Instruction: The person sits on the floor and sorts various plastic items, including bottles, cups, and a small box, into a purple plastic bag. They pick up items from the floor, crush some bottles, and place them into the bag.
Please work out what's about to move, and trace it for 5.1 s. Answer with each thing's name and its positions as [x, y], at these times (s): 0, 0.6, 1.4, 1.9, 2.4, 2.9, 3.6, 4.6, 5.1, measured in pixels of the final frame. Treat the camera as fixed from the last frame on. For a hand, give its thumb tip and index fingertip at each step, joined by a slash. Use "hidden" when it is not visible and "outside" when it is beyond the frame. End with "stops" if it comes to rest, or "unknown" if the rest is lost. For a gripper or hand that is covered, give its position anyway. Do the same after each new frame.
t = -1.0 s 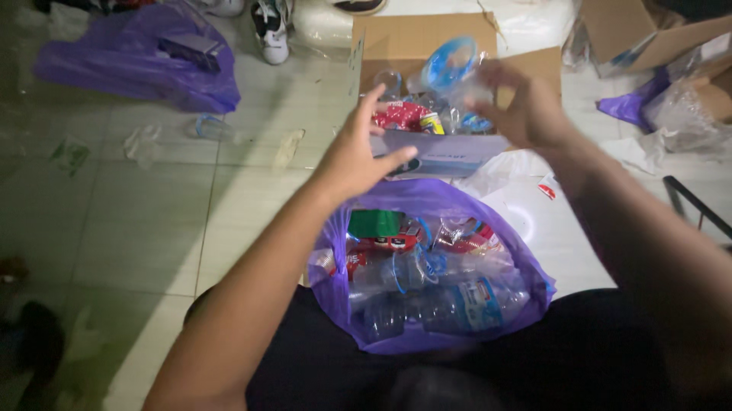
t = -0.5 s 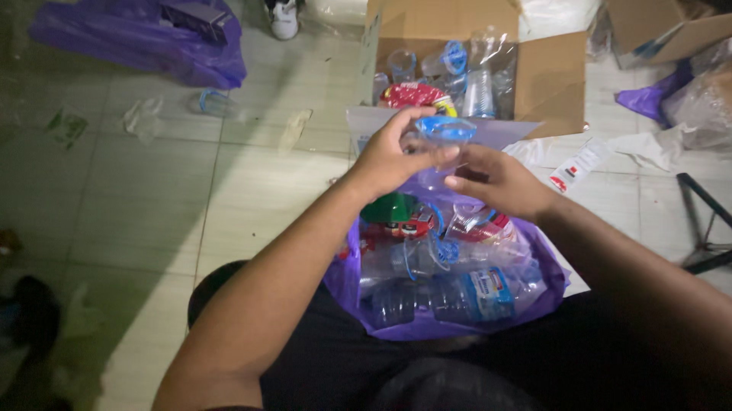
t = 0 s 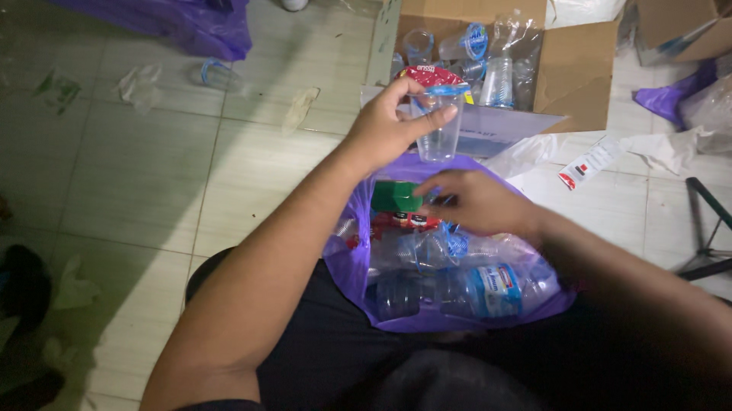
clear plastic cup with blue rim: [438, 123] [429, 125] [432, 114] [460, 164] [471, 167] [462, 177] [467, 199] [422, 216] [421, 193]
clear plastic cup with blue rim: hidden hidden [487, 208] [501, 201] [507, 191] [501, 187] [482, 201] [427, 214] [425, 191]
purple plastic bag filled with bottles: [444, 249] [444, 249] [444, 249] [444, 249] [444, 249] [444, 249] [444, 249] [430, 257] [432, 251]
left hand: [449, 117]/[430, 102] [441, 114]/[428, 97] [431, 113]/[409, 75] [462, 177]/[461, 126] [466, 181]/[464, 126] [451, 144]/[470, 130] [473, 166]/[482, 148] [401, 174]/[419, 160] [401, 167]/[420, 157]
right hand: [424, 216]/[419, 197] [372, 234]/[366, 222] [477, 204]/[469, 185] [488, 225]/[491, 158] [491, 213]/[508, 154] [488, 211]/[493, 159] [471, 215]/[479, 157] [439, 229]/[422, 213] [446, 209]/[417, 187]

